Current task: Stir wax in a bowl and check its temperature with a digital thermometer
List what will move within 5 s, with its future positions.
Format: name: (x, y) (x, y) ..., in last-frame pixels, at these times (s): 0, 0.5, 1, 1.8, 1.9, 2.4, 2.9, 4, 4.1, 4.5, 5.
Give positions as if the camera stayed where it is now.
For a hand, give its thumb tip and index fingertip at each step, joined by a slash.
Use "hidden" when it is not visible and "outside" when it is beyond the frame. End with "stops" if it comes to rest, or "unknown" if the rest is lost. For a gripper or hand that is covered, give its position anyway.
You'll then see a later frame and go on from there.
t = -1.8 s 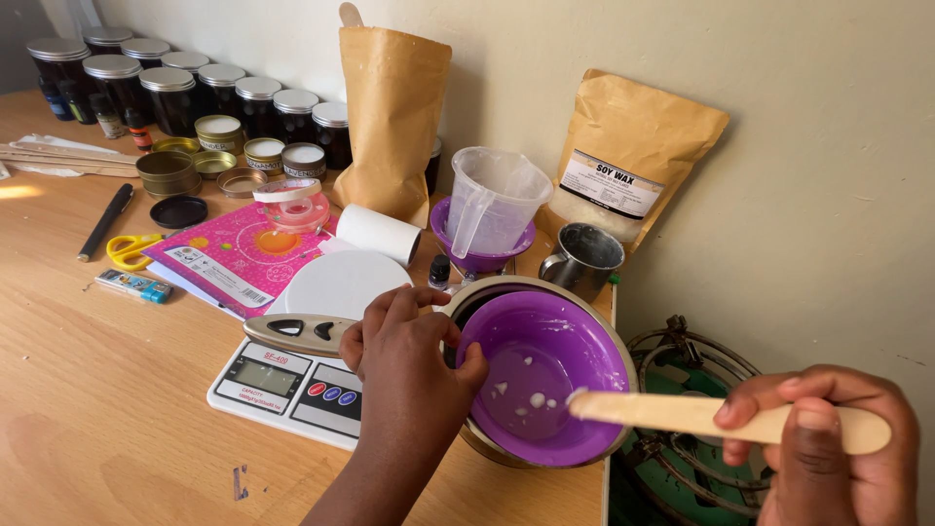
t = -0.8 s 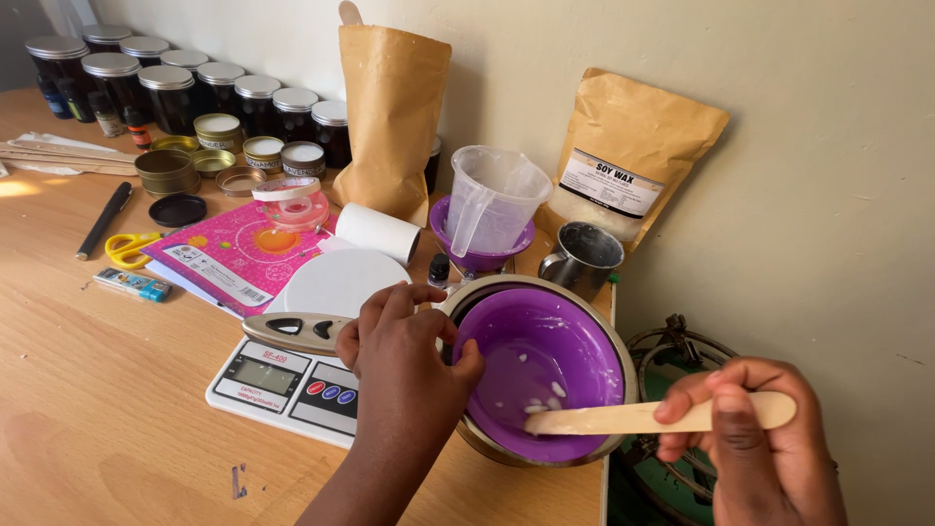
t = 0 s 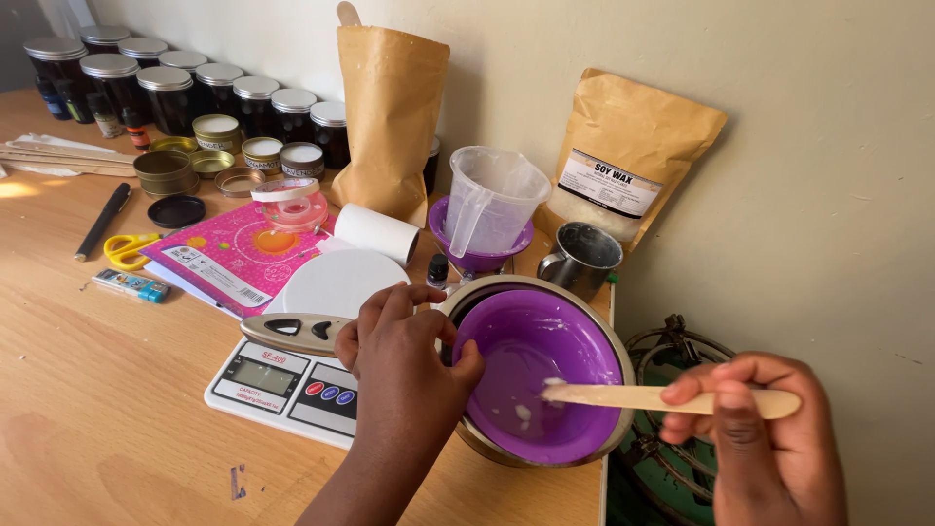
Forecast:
wooden stirring stick: (671, 399) (678, 400) (707, 417) (683, 399) (659, 397) (675, 416) (615, 426) (629, 422) (666, 409) (666, 406) (629, 384)
right hand: (730, 390)/(721, 382) (753, 412)/(741, 394) (787, 403)/(770, 390) (736, 399)/(713, 371) (716, 399)/(660, 381) (702, 414)/(701, 421) (668, 452)/(615, 422) (677, 427)/(663, 416) (712, 412)/(702, 403) (725, 399)/(711, 396) (666, 396)/(649, 392)

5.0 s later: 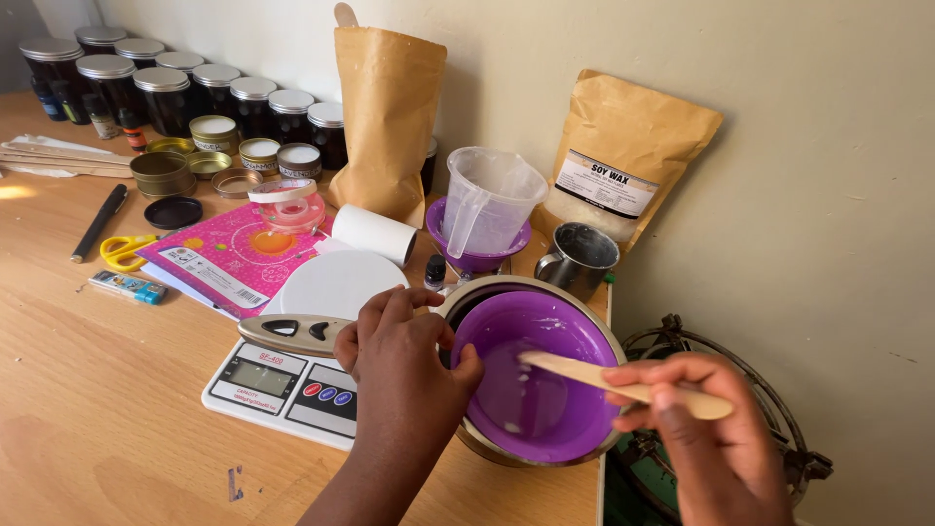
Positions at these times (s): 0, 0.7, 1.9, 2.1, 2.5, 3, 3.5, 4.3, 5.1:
wooden stirring stick: (625, 383) (674, 398) (625, 373) (620, 409) (622, 385) (633, 416) (652, 388) (625, 383) (605, 394)
right hand: (662, 394)/(645, 391) (721, 390)/(716, 382) (692, 382)/(654, 374) (692, 394)/(667, 393) (681, 394)/(654, 386) (699, 404)/(673, 404) (690, 390)/(688, 386) (664, 395)/(654, 382) (655, 408)/(637, 392)

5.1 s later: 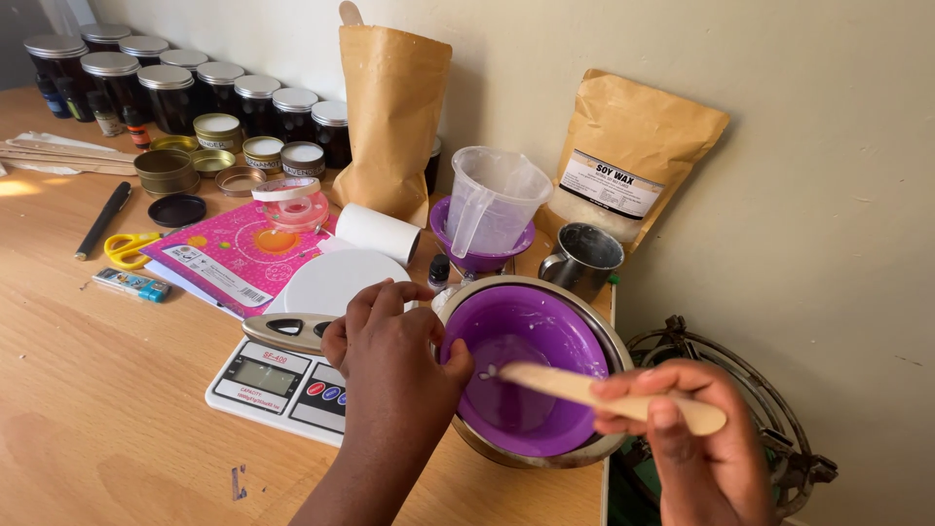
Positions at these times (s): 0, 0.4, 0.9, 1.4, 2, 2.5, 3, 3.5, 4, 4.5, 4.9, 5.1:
wooden stirring stick: (612, 396) (592, 390) (601, 418) (640, 425) (667, 394) (669, 403) (644, 392) (613, 385) (601, 392) (620, 408) (622, 410) (678, 414)
right hand: (663, 411)/(644, 394) (640, 414)/(620, 392) (659, 423)/(632, 414) (706, 406)/(682, 411) (713, 386)/(713, 373) (714, 391)/(710, 380) (676, 396)/(692, 365) (643, 408)/(644, 374) (634, 421)/(635, 379) (677, 417)/(671, 375) (691, 415)/(678, 371) (747, 397)/(738, 369)

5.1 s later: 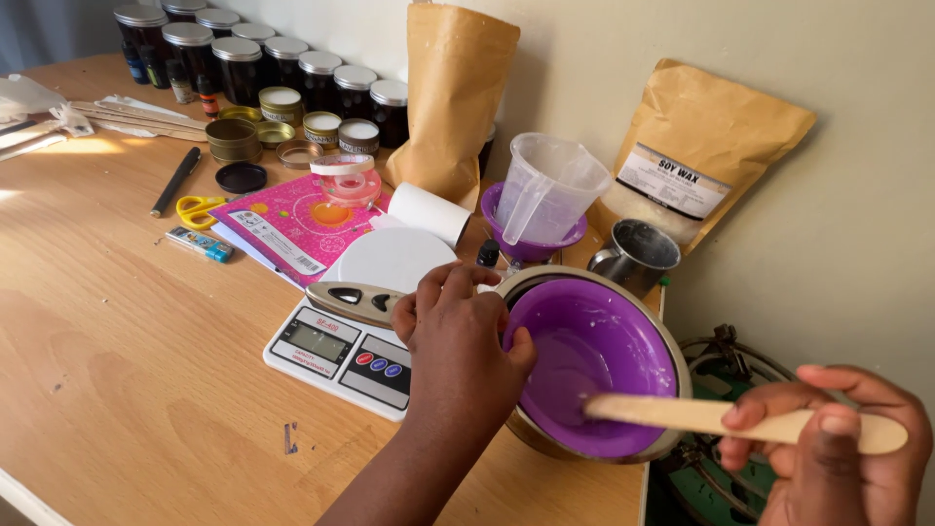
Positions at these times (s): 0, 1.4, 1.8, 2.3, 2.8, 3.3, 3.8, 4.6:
wooden stirring stick: (745, 421) (698, 387) (686, 387) (741, 378) (758, 382) (713, 379) (698, 406) (735, 393)
right hand: (832, 410)/(817, 381) (754, 408)/(751, 375) (729, 407)/(719, 385) (811, 377)/(781, 380) (835, 393)/(796, 385) (768, 379)/(757, 380) (778, 405)/(750, 384) (797, 397)/(789, 383)

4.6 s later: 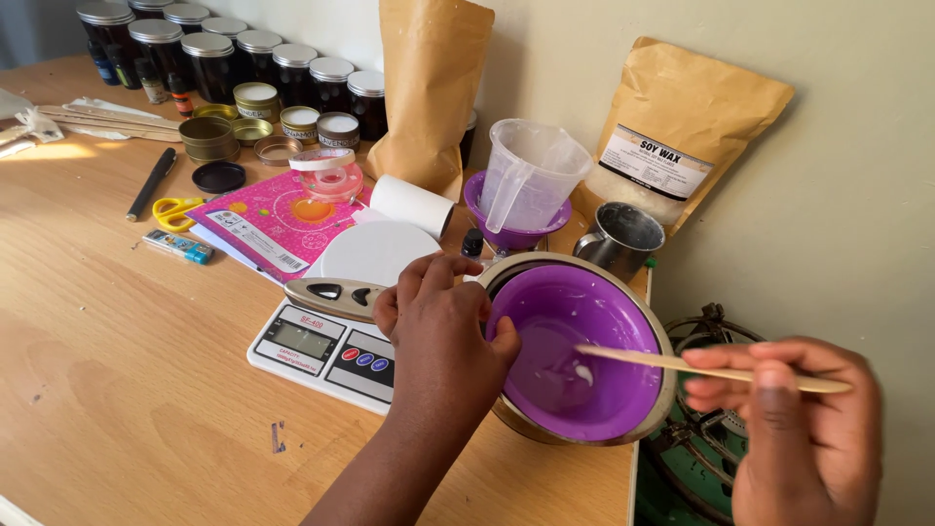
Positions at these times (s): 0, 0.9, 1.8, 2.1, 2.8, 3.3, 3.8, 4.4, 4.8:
wooden stirring stick: (713, 370) (726, 391) (719, 387) (731, 405) (745, 401) (724, 410) (742, 403) (721, 400) (713, 398)
right hand: (773, 371)/(766, 358) (796, 380)/(782, 372) (780, 374)/(766, 368) (814, 383)/(790, 378) (829, 389)/(803, 379) (793, 405)/(769, 392) (809, 405)/(794, 387) (788, 418)/(765, 384) (775, 414)/(754, 380)

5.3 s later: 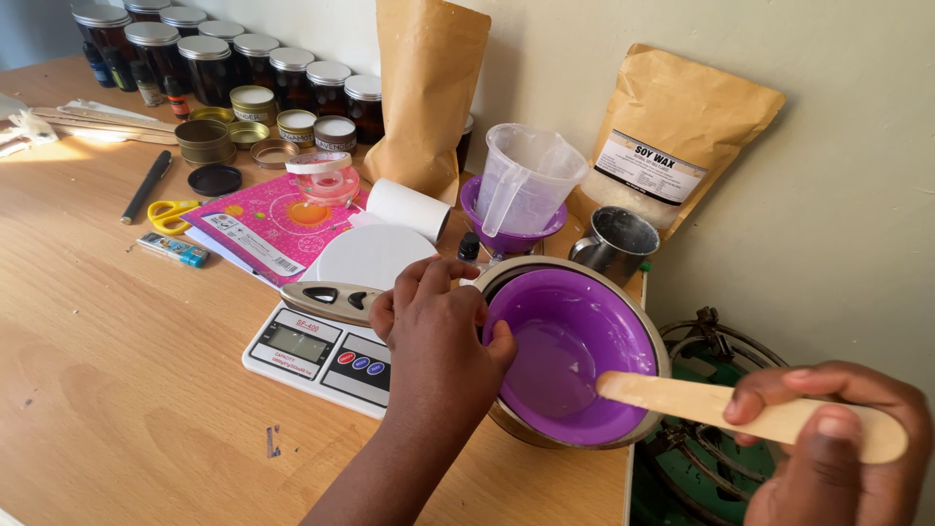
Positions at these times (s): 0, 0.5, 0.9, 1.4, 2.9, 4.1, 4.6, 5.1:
wooden stirring stick: (751, 412) (721, 387) (756, 399) (754, 394) (740, 399) (760, 404) (687, 379) (681, 388)
right hand: (838, 411)/(805, 387) (799, 400)/(782, 366) (852, 399)/(823, 377) (853, 399)/(827, 381) (833, 405)/(810, 378) (853, 399)/(826, 381) (725, 387)/(703, 363) (736, 394)/(699, 381)

